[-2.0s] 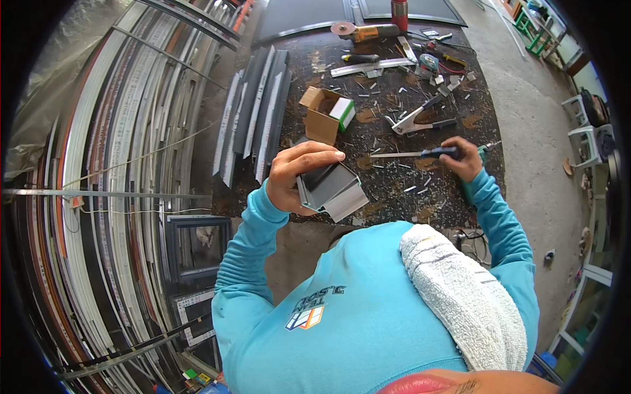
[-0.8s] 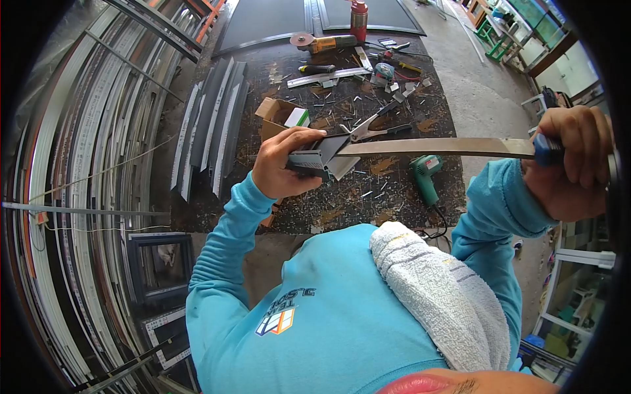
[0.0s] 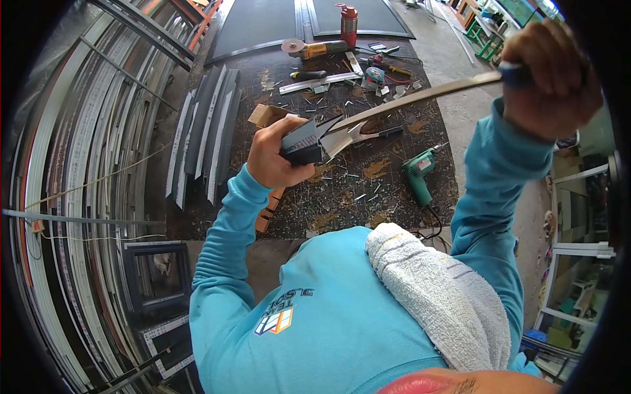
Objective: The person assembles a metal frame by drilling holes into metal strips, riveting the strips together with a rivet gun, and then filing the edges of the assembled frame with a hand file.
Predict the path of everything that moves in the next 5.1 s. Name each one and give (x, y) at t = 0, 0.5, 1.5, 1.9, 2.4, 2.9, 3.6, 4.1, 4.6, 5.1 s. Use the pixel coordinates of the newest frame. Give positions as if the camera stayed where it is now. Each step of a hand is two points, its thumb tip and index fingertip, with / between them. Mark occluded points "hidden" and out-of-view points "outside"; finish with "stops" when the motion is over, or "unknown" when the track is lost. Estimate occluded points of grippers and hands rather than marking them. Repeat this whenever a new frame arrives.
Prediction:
dark gray aluminum profile: (308, 144) (187, 146) (326, 203) (316, 200) (279, 206) (285, 208) (328, 198) (329, 199) (336, 200) (336, 200)
hand file with blue handle: (434, 92) (454, 62) (344, 152) stops
green electric drill: (419, 172) (419, 172) (431, 162) (462, 160) (285, 200) (272, 189) (261, 182) (257, 174) (348, 131) (393, 185)
left hand: (308, 162)/(311, 124) (181, 100)/(177, 82) (276, 207)/(290, 209) (287, 226)/(276, 218) (313, 201)/(317, 189) (319, 189)/(321, 177) (311, 194)/(312, 184) (316, 205)/(317, 196) (286, 207)/(283, 183) (241, 213)/(245, 200)

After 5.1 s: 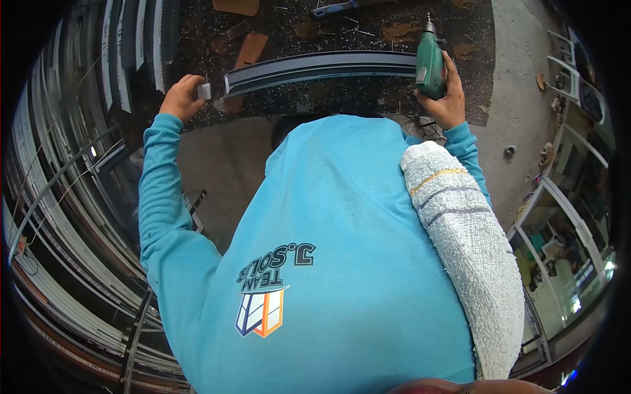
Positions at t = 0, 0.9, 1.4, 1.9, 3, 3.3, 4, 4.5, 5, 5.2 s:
dark gray aluminum profile: (335, 67) (335, 67) (335, 67) (335, 67) (335, 67) (335, 67) (335, 67) (335, 67) (318, 66) (243, 53)
green electric drill: (430, 65) (479, 79) (470, 84) (477, 83) stops
small silver metal bracket: (204, 92) (202, 97) (237, 89) (299, 72) (222, 107) (212, 102) (206, 97) (202, 93) (205, 111) (221, 114)
notched wooden block: (246, 64) (246, 64) (246, 64) (246, 64) (246, 64) (246, 64) (246, 64) (246, 64) (246, 64) (241, 84)
left hand: (202, 97)/(205, 78) (198, 99)/(205, 85) (236, 76)/(245, 79) (280, 56)/(302, 56) (216, 87)/(235, 96) (194, 89)/(217, 94) (191, 91)/(206, 91) (188, 86)/(203, 89) (214, 107)/(207, 108) (233, 113)/(222, 106)
right hand: (420, 91)/(445, 53) (461, 86)/(492, 80) (477, 87)/(487, 73) (308, 86)/(304, 59) (224, 109)/(225, 98) (212, 106)/(218, 102) (208, 105)/(209, 100) (208, 102)/(212, 104) (332, 76)/(319, 48) (280, 65)/(260, 35)

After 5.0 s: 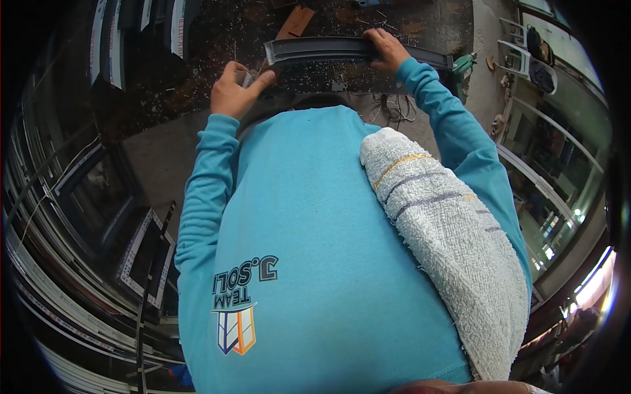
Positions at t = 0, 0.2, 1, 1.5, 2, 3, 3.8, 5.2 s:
dark gray aluminum profile: (357, 49) (320, 20) (379, 28) (339, 49) (342, 53) (368, 57) (361, 70) (369, 56)
small silver metal bracket: (247, 79) (257, 86) (268, 71) (264, 96) (243, 101) (266, 37) (255, 45) (266, 39)
notched wooden block: (291, 32) (279, 57) (283, 48) (276, 62) (255, 54) stops
left hand: (269, 73)/(245, 77) (276, 85)/(255, 79) (287, 77)/(260, 65) (274, 94)/(257, 90) (243, 91)/(235, 94) (271, 38)/(259, 41) (264, 48)/(254, 43) (276, 40)/(266, 36)
right hand: (371, 60)/(365, 33) (358, 40)/(355, 9) (437, 69)/(416, 25) (379, 77)/(366, 47) (388, 64)/(390, 33) (388, 78)/(377, 56) outside outside

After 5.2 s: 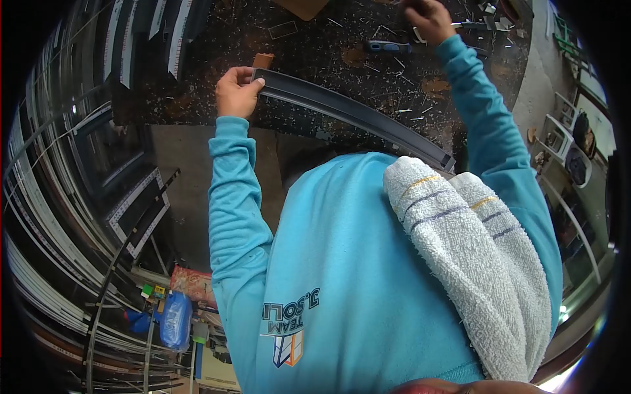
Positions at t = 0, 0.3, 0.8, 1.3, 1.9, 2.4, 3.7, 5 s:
dark gray aluminum profile: (360, 114) (351, 121) (359, 123) (362, 112) (344, 102) (352, 102) (356, 99) (369, 122)
hand rivet gun: (449, 33) (449, 33) (449, 33) (446, 34) (351, 94) (332, 72) (323, 58) (379, 67)
small silver metal bracket: (252, 76) (254, 76) (254, 74) (254, 72) (254, 69) (259, 68) (263, 66) hidden
left hand: (261, 79)/(254, 72) (261, 80)/(255, 72) (257, 78)/(251, 71) (258, 77)/(251, 69) (258, 74)/(250, 67) (260, 74)/(252, 67) (261, 71)/(253, 65) (282, 88)/(271, 83)
right hand: (402, 14)/(400, 5) (282, 72)/(276, 65) (259, 85)/(251, 69) (451, 50)/(455, 41) (338, 99)/(333, 93) (313, 84)/(316, 65) (303, 90)/(317, 65) (364, 100)/(344, 86)

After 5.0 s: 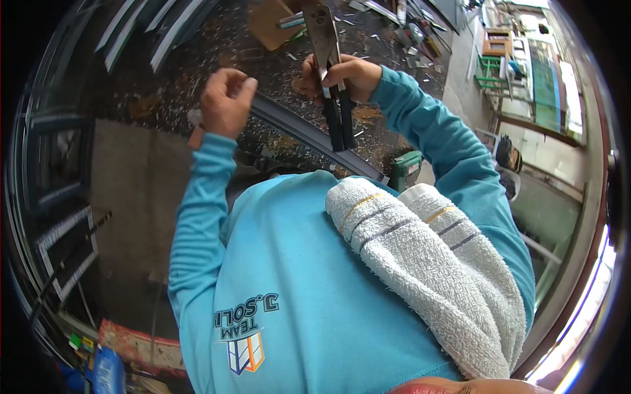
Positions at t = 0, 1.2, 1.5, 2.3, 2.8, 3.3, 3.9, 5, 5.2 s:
dark gray aluminum profile: (306, 133) (306, 133) (306, 133) (306, 133) (306, 133) (306, 133) (308, 135) (272, 105) (270, 105)
green electric drill: (406, 167) (406, 167) (406, 167) (406, 167) (406, 167) (406, 167) (409, 163) (262, 102) (255, 96)
hand rivet gun: (330, 71) (376, 114) (374, 112) (366, 108) (355, 110) (421, 88) (387, 93) stops
left hand: (254, 81)/(246, 76) (396, 80)/(400, 85) (386, 79)/(388, 85) (378, 72)/(381, 78) (387, 85)/(389, 87) (303, 106)/(299, 99) (219, 109)/(216, 76) (216, 92)/(230, 73) (216, 93)/(230, 74)
right hand: (323, 81)/(307, 75) (383, 130)/(376, 122) (377, 130)/(370, 119) (372, 126)/(364, 116) (360, 133)/(349, 124) (431, 104)/(432, 95) (397, 165)/(426, 161) (276, 133)/(273, 86) (265, 125)/(267, 83)

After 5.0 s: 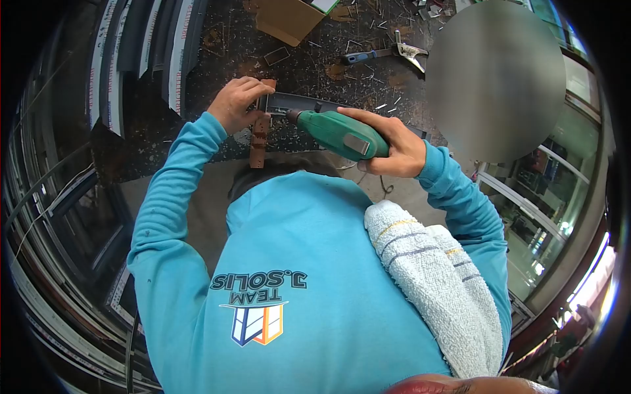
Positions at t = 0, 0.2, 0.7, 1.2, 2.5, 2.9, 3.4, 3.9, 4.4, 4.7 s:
dark gray aluminum profile: (320, 105) (315, 104) (298, 100) (345, 105) (446, 119) stops
green electric drill: (343, 135) (336, 133) (314, 128) (424, 102) (439, 94) stops
hand rivet gun: (412, 56) (412, 56) (412, 56) (412, 56) (417, 46) (468, 58) (464, 114) (472, 136) (467, 137) (444, 145)
left hand: (262, 113)/(270, 90) (262, 113)/(270, 91) (262, 112)/(271, 90) (266, 113)/(271, 89) (289, 2)/outside outside (467, 56)/(456, 50) (501, 107)/(490, 102) (494, 119)/(492, 113) (432, 127)/(435, 125)
right hand: (370, 166)/(344, 112) (363, 165)/(337, 110) (333, 157)/(320, 105) (446, 150)/(429, 81) (417, 58)/(418, 50) (464, 73)/(465, 71) (467, 124)/(461, 115) (471, 150)/(465, 142) (463, 152)/(461, 144) (446, 162)/(444, 148)

